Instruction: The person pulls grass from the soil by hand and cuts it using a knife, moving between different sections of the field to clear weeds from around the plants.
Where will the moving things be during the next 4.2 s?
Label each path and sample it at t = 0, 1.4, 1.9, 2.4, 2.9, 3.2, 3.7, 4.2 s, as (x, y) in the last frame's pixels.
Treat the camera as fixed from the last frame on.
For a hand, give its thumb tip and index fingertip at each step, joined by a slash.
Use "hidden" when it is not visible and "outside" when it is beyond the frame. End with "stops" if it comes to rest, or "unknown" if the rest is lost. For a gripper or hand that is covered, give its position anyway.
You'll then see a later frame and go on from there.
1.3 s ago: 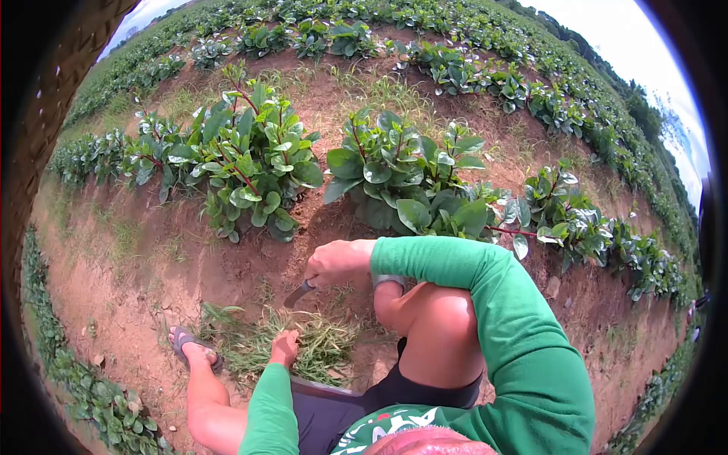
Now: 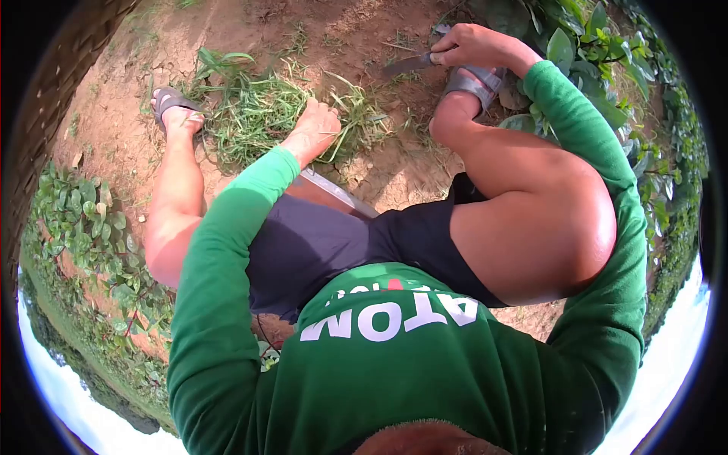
curved knife: (412, 64) (400, 88) (407, 59) (403, 55) (401, 53) (400, 49) (274, 52) (272, 18)
bunch of pulled grass and weeds: (279, 114) (285, 112) (280, 121) (265, 113) (271, 108) (274, 112) (264, 108) (261, 131)
left hand: (327, 129)/(325, 128) (349, 121)/(346, 123) (258, 104)/(253, 104) (282, 131)/(290, 107) (257, 92)/(256, 75) (255, 97)/(244, 79) (254, 86)/(252, 81) (259, 142)/(253, 137)
right hand: (438, 59)/(430, 52) (417, 84)/(414, 81) (437, 66)/(438, 60) (436, 64)/(437, 58) (436, 64)/(438, 55) (437, 60)/(436, 48) (291, 53)/(294, 50) (303, 12)/(305, 5)

